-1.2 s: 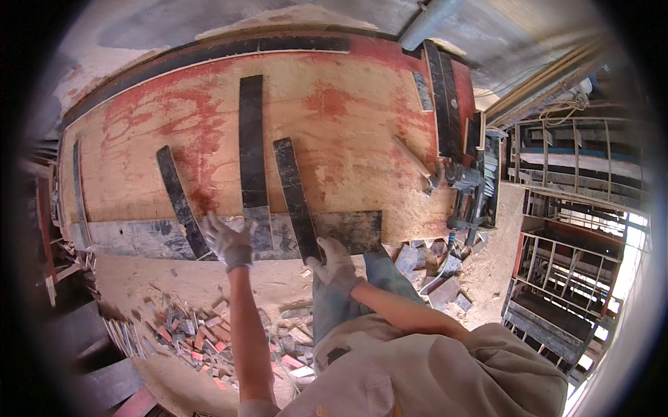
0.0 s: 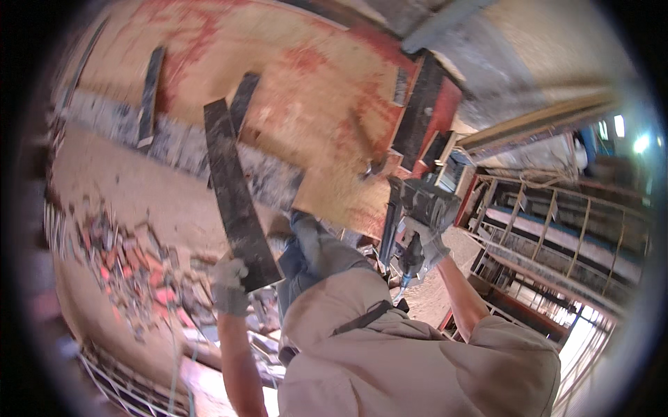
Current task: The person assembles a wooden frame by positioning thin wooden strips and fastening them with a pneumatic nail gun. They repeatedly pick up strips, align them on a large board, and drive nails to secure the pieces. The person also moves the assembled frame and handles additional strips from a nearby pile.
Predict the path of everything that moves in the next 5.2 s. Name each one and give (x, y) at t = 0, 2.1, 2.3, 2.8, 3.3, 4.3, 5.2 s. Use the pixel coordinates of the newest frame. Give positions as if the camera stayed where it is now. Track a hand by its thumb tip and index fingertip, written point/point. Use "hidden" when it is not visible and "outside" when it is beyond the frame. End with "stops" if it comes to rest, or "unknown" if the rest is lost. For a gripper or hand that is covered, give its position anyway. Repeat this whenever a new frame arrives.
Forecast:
pneumatic nail gun: (420, 212) (320, 118) (318, 118) (316, 119) (319, 113) (287, 131) (280, 132)
long wide black plywood strip: (237, 198) (278, 201) (277, 198) (260, 204) (278, 192) stops
left hand: (240, 264)/(242, 252) (276, 213)/(274, 209) (276, 206)/(276, 204) (265, 212)/(265, 209) (280, 203)/(282, 197) stops
right hand: (407, 220)/(408, 228) (318, 131)/(287, 136) (315, 127)/(284, 138) (319, 130)/(289, 135) (322, 123)/(288, 131) (287, 161)/(281, 161) (285, 158)/(282, 156)

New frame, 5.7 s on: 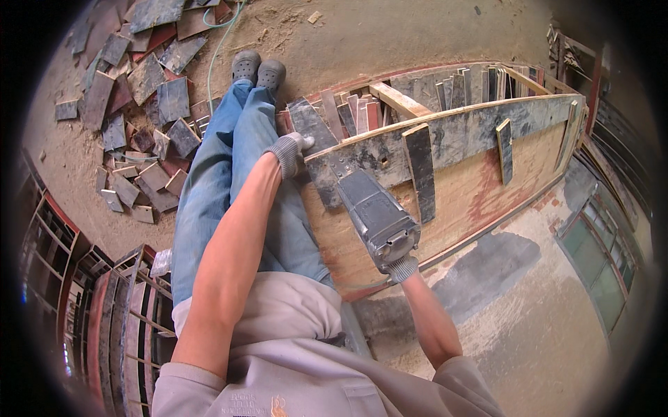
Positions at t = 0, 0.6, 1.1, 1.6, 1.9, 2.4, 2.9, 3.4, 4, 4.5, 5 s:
pneumatic nail gun: (377, 215) (378, 215) (374, 218) (370, 215) (370, 216) (362, 221) (338, 240) (276, 223) (256, 209) (267, 218) (264, 229)
long mottled grey board: (455, 138) (455, 138) (455, 138) (455, 138) (455, 138) (455, 138) (447, 143) (395, 155) (386, 153) (448, 142) (448, 142)
left hand: (313, 137)/(319, 141) (315, 138)/(319, 141) (314, 138)/(317, 141) (314, 136)/(319, 141) (314, 138)/(315, 142) (313, 140)/(317, 142) (288, 146)/(295, 149) (282, 136)/(278, 142) (283, 136)/(279, 142) (255, 127)/(256, 121) (338, 61)/(336, 61)
right hand: (371, 241)/(372, 215) (367, 246)/(370, 218) (362, 251)/(367, 223) (357, 249)/(363, 222) (353, 248)/(360, 220) (346, 244)/(353, 229) (306, 240)/(304, 235) (250, 203)/(242, 207) (230, 196)/(234, 190) (252, 211)/(251, 201) (242, 212)/(229, 219)

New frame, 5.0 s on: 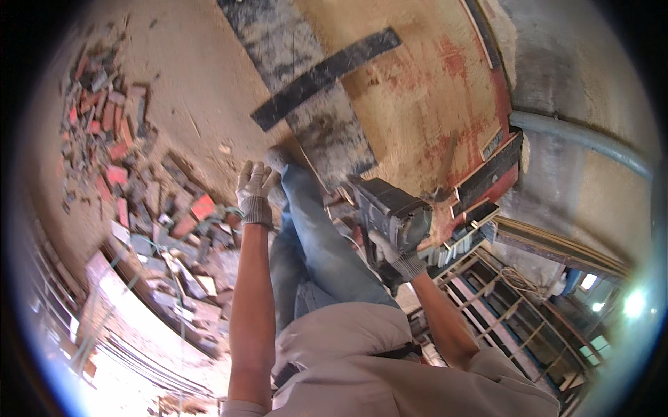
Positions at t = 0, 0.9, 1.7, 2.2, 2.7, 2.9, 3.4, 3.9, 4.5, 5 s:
pneumatic nail gun: (390, 214) (328, 216) (185, 215) (211, 209) (244, 184) (258, 179) (276, 170) (275, 166) (276, 165) (327, 160)
short black plywood strip: (327, 73) (406, 83) (378, 143) (377, 131) stops
left hand: (248, 171)/(249, 162) (399, 101)/(406, 112) (327, 153)/(341, 190) (331, 145)/(344, 176) (332, 150)/(343, 176) (336, 149)/(344, 175) (333, 148)/(343, 173) (332, 154)/(343, 175) (356, 131)/(369, 165) (360, 134)/(371, 159)
right hand: (370, 232)/(374, 242) (310, 224)/(323, 220) (175, 193)/(177, 207) (205, 196)/(210, 201) (230, 194)/(239, 195) (244, 182)/(260, 197) (262, 174)/(274, 187) (262, 172)/(276, 181) (266, 172)/(275, 182) (316, 163)/(324, 178)

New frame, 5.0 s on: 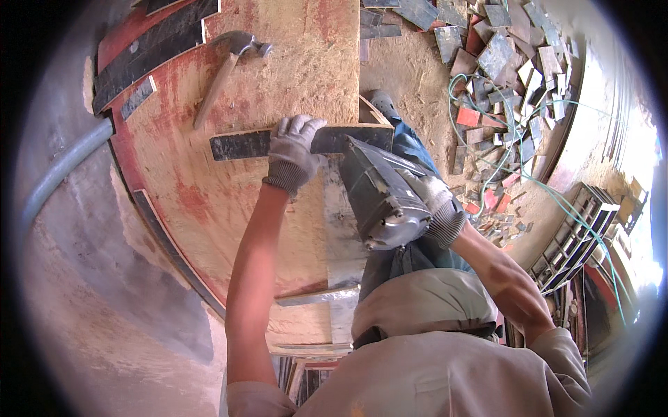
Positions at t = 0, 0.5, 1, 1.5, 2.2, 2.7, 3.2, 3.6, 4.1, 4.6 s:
pneumatic nail gun: (384, 194) (374, 196) (386, 194) (425, 179) (479, 127) (418, 95) (356, 33) (316, 27) (310, 22) (313, 31)
silver strip of nails: outside outside outside outside outside outside outside outside outside (315, 6)
left hand: (323, 156)/(321, 122) (324, 155)/(323, 120) (321, 152)/(322, 121) (318, 148)/(321, 119) (306, 154)/(280, 140) (405, 160)/(393, 156) (465, 214)/(466, 210) (460, 153)/(439, 132) (452, 106)/(412, 95) (291, 102)/(301, 88)
right hand: (395, 205)/(394, 172) (381, 214)/(379, 184) (397, 216)/(395, 181) (426, 206)/(423, 186) (481, 165)/(483, 174) (436, 114)/(445, 123) (374, 25)/(385, 37) (363, 27)/(370, 22) outside (339, 22)/(354, 14)

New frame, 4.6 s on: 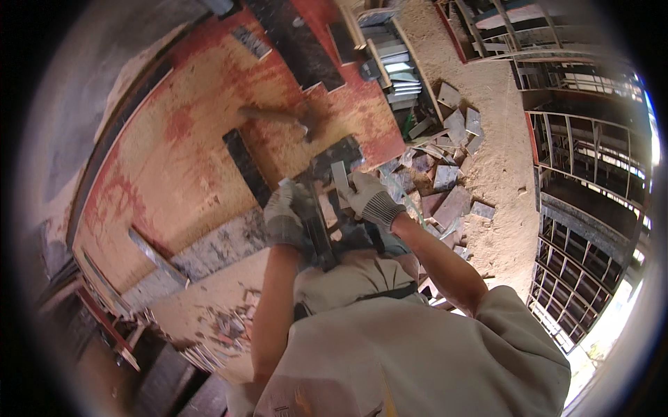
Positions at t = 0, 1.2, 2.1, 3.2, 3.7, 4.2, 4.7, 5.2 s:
pneumatic nail gun: (329, 172) (332, 174) (330, 182) (320, 261) (314, 252) (327, 252) (282, 294) (204, 300)
short black plywood strip: (158, 257) (158, 257) (158, 257) (158, 257) (158, 257) (158, 257) (144, 282) (125, 311)
left hand: (285, 182)/(294, 181) (316, 210)/(322, 205) (319, 245)/(289, 232) (292, 284)/(292, 276) (294, 282)/(292, 272) (257, 269)/(242, 261) (168, 298)/(175, 293) (141, 328)/(142, 319)
right hand: (338, 188)/(348, 189) (335, 226)/(339, 218) (338, 169)/(340, 178) (295, 274)/(297, 284) (290, 275)/(293, 264) (313, 268)/(320, 278) (279, 305)/(287, 306) (211, 313)/(215, 308)

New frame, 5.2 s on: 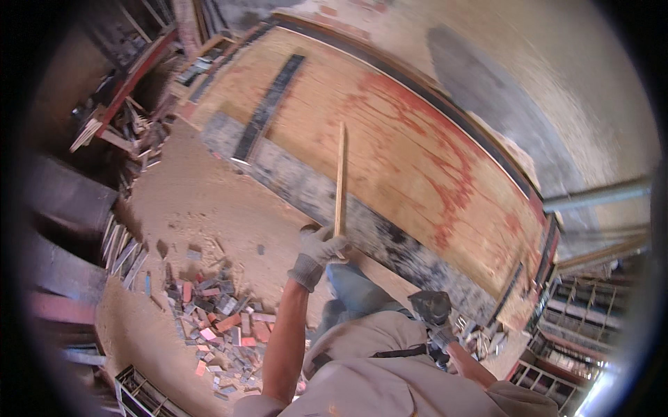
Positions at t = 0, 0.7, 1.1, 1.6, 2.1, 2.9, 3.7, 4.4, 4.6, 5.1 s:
pneumatic nail gun: (431, 313) (349, 204) (302, 168) (286, 129) (246, 104) (236, 120) (227, 127) (232, 128) (233, 127) (238, 128)
short black plywood strip: (341, 186) (223, 94) (219, 100) stops
long wide black plywood strip: (268, 108) (268, 108) (274, 98) (202, 96) (176, 175) (217, 158) stops
left hand: (341, 237)/(343, 230) (197, 117)/(196, 117) (260, 154)/(251, 136) (187, 143)/(200, 141) (191, 183)/(196, 181) (220, 164)/(227, 156) (224, 159)/(228, 152) stops
right hand: (420, 327)/(426, 326) (334, 220)/(344, 214) (285, 184)/(294, 182) (273, 140)/(279, 146) (243, 109)/(240, 113) (238, 113)/(233, 113) (234, 114)/(221, 119) (237, 117)/(225, 120) (240, 118)/(225, 121) (243, 118)/(229, 123)

